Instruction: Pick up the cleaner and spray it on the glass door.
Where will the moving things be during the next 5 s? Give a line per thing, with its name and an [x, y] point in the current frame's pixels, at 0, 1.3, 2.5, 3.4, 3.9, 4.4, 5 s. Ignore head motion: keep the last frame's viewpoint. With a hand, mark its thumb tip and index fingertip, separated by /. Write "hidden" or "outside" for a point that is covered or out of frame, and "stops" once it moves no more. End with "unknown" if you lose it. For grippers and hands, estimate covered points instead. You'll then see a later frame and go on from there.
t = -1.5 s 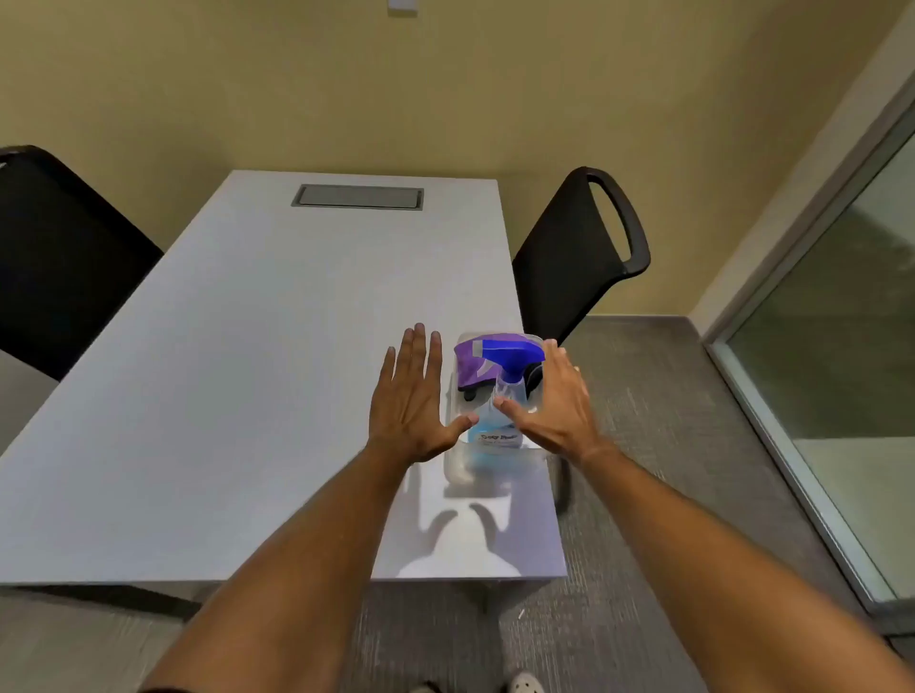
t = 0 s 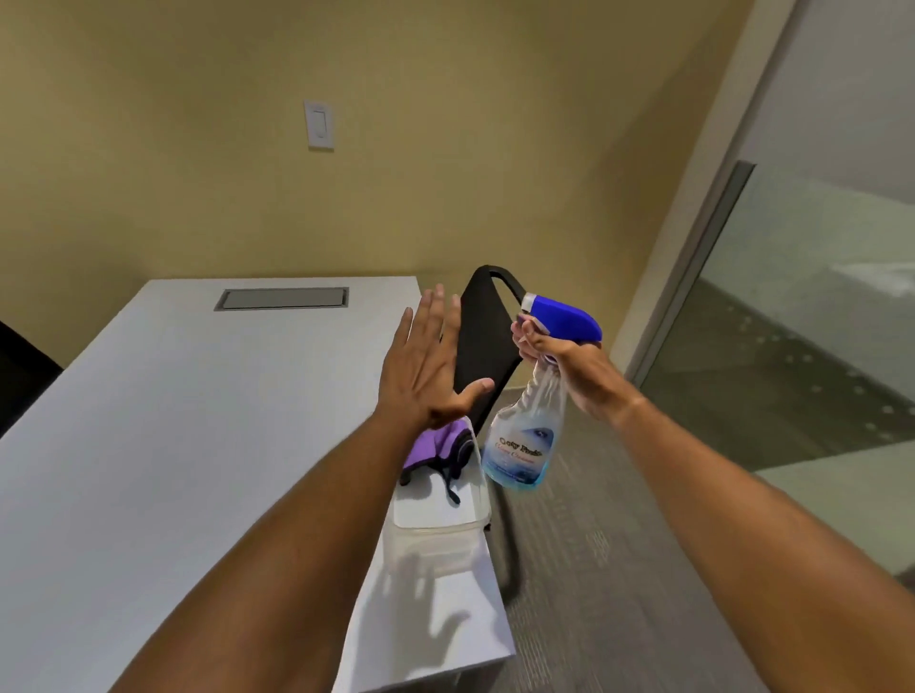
clear spray bottle with blue nozzle: [535, 404] outside outside hidden hidden hidden hidden
left hand: [499, 372]/[456, 290] outside outside unknown
right hand: [527, 333]/[523, 327] outside unknown

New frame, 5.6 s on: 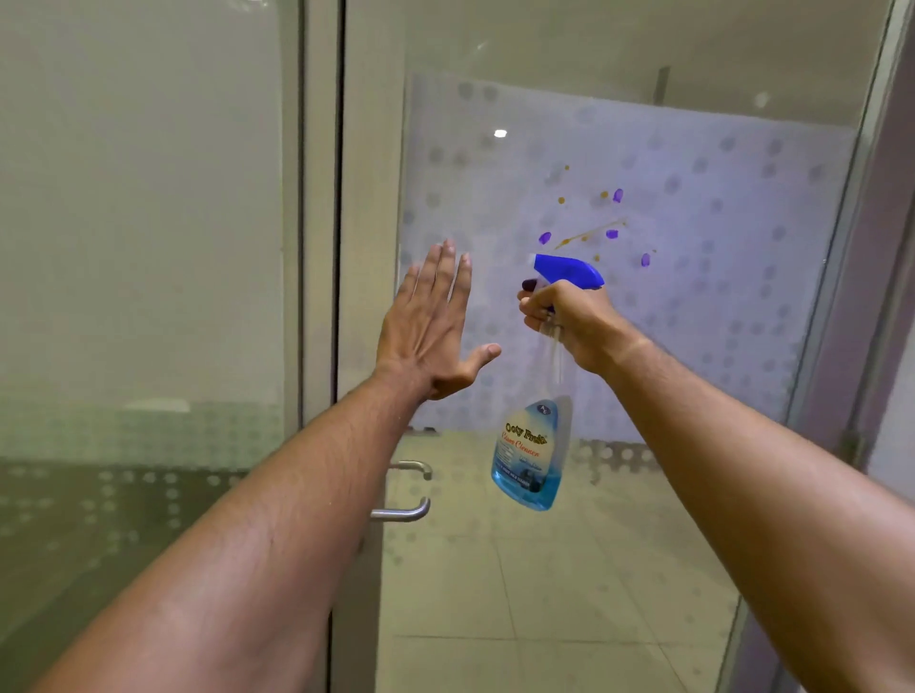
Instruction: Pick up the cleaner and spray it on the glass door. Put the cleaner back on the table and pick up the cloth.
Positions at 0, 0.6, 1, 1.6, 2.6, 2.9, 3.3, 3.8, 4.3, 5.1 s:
clear spray bottle with blue nozzle: [542, 389] [364, 511] outside hidden hidden hidden hidden hidden hidden hidden
left hand: [494, 341]/[456, 253] [268, 458]/[170, 294] unknown
right hand: [525, 308]/[527, 289] [306, 386]/[317, 358] unknown

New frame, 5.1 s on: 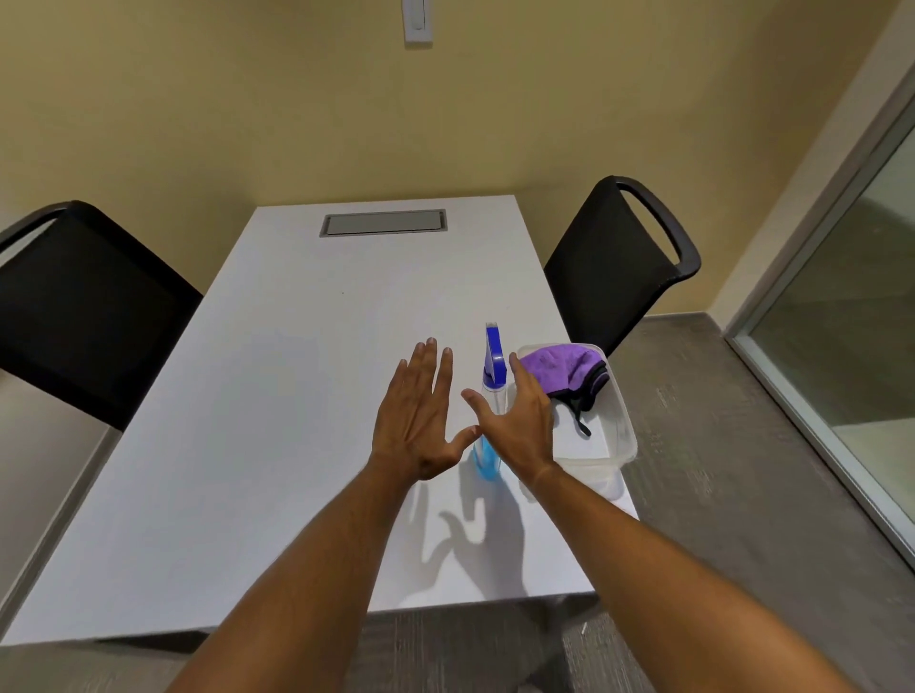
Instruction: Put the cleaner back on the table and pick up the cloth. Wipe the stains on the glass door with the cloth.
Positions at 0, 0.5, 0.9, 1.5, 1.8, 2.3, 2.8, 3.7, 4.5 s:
purple cloth with black trim: [563, 373] [563, 373] [563, 373] [563, 373] [578, 361] [564, 368] [568, 356] [794, 290] outside
left hand: [483, 421]/[446, 349] [552, 457]/[489, 379] [652, 468]/[584, 391] [617, 403]/[579, 343] [582, 375]/[546, 333] [540, 370]/[535, 359] [545, 349]/[535, 343] [756, 264]/[761, 257] outside
right hand: [467, 391]/[511, 356] [546, 426]/[576, 376] [623, 439]/[636, 381] [623, 383]/[630, 343] [594, 363]/[594, 339] [586, 357]/[584, 355] [589, 346]/[589, 339] [850, 289]/[853, 278] outside

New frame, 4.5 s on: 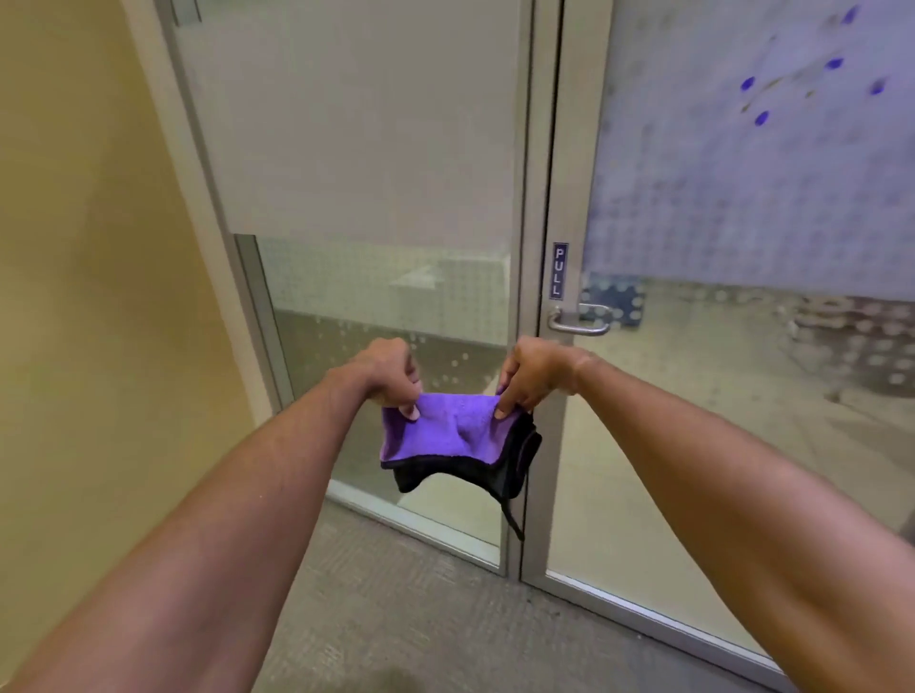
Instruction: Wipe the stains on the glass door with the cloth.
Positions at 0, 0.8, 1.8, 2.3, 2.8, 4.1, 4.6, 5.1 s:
purple cloth with black trim: [456, 440] [616, 348] [728, 316] [718, 303] [706, 267] [755, 79] stops
left hand: [417, 412]/[410, 397] [592, 299]/[599, 301] [733, 258]/[761, 247] [729, 255]/[734, 237] [708, 230]/[695, 214] [753, 14]/outside [752, 7]/outside outside
right hand: [507, 416]/[510, 395] [666, 352]/[670, 339] [753, 277]/[750, 250] [744, 269]/[748, 246] [741, 229]/[749, 218] outside [715, 65]/[772, 8] [718, 59]/[757, 15]

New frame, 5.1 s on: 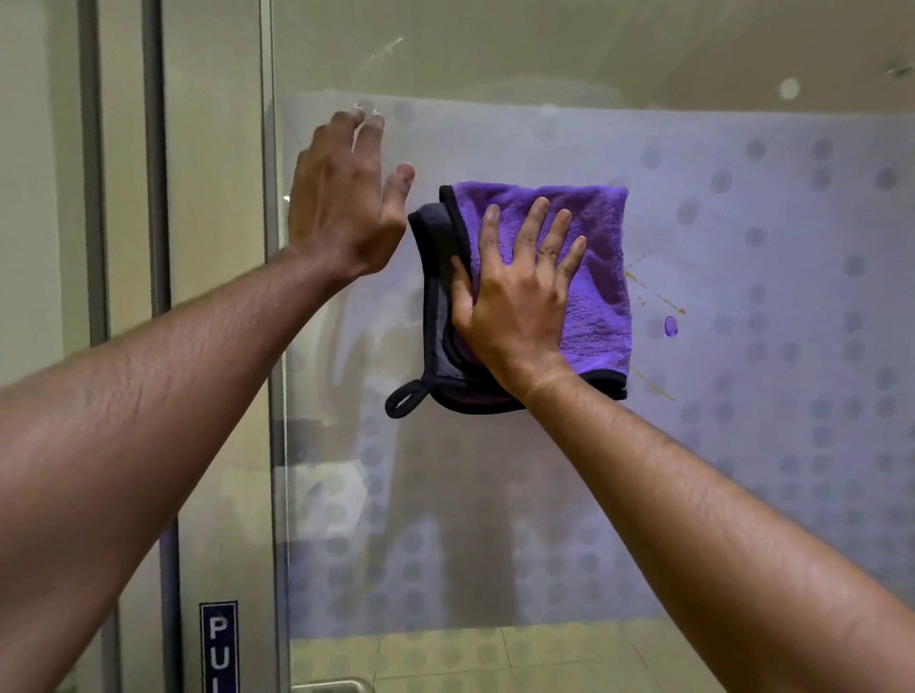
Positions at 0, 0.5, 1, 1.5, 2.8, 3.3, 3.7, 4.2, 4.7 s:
purple cloth with black trim: [526, 294] [534, 280] [553, 300] [564, 306] [635, 281] [632, 322] [694, 312] [711, 364] [647, 383]
left hand: [403, 163]/[369, 113] [406, 205]/[363, 135] [415, 224]/[371, 141] [416, 237]/[376, 156] [434, 261]/[387, 181] stops
right hand: [460, 268]/[499, 216] [485, 250]/[507, 203] [518, 264]/[528, 216] [523, 287]/[517, 250] [586, 243]/[635, 195] [607, 316]/[593, 265] [681, 291]/[696, 239] [686, 353]/[675, 300] [634, 381]/[614, 336]

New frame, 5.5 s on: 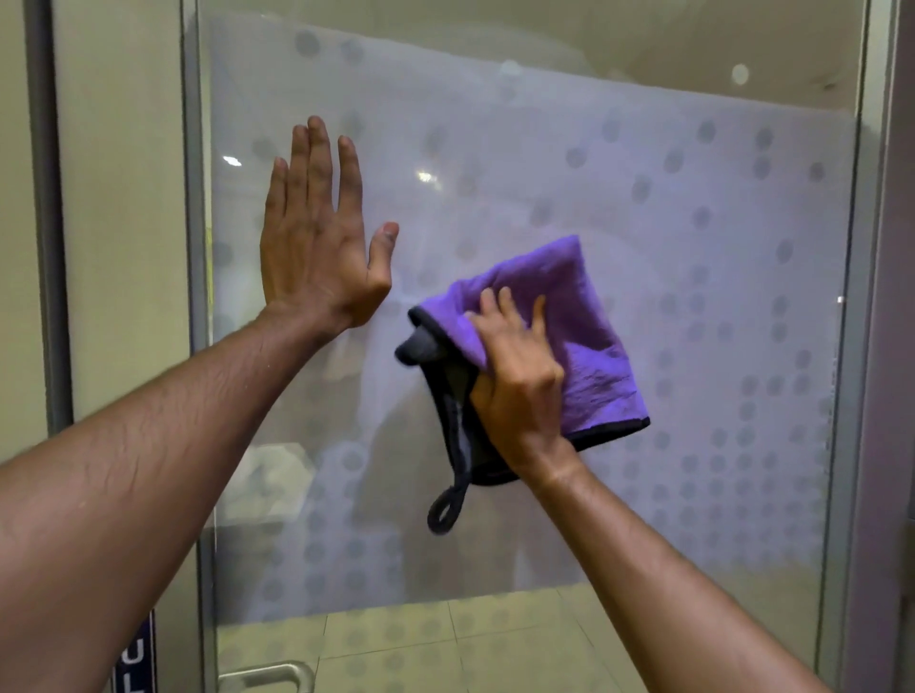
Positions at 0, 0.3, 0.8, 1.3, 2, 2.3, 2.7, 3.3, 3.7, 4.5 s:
purple cloth with black trim: [529, 360] [510, 322] [584, 261] [582, 372] [550, 378] [543, 382] [502, 386] [441, 402] [395, 444] [268, 561]
left hand: [388, 221]/[338, 129] [383, 218]/[337, 131] [380, 219]/[337, 132] [380, 219]/[336, 131] [467, 229]/[437, 214] [533, 286]/[498, 270] [492, 269]/[499, 264] [426, 275]/[439, 265] [338, 345]/[346, 318] [167, 459]/[166, 414]
right hand: [503, 344]/[481, 311] [484, 290]/[459, 257] [573, 254]/[588, 195] [555, 373]/[571, 309] [525, 382]/[546, 300] [517, 375]/[541, 300] [466, 359]/[519, 315] [539, 337]/[544, 305] [496, 355]/[494, 336] [405, 425]/[395, 404]

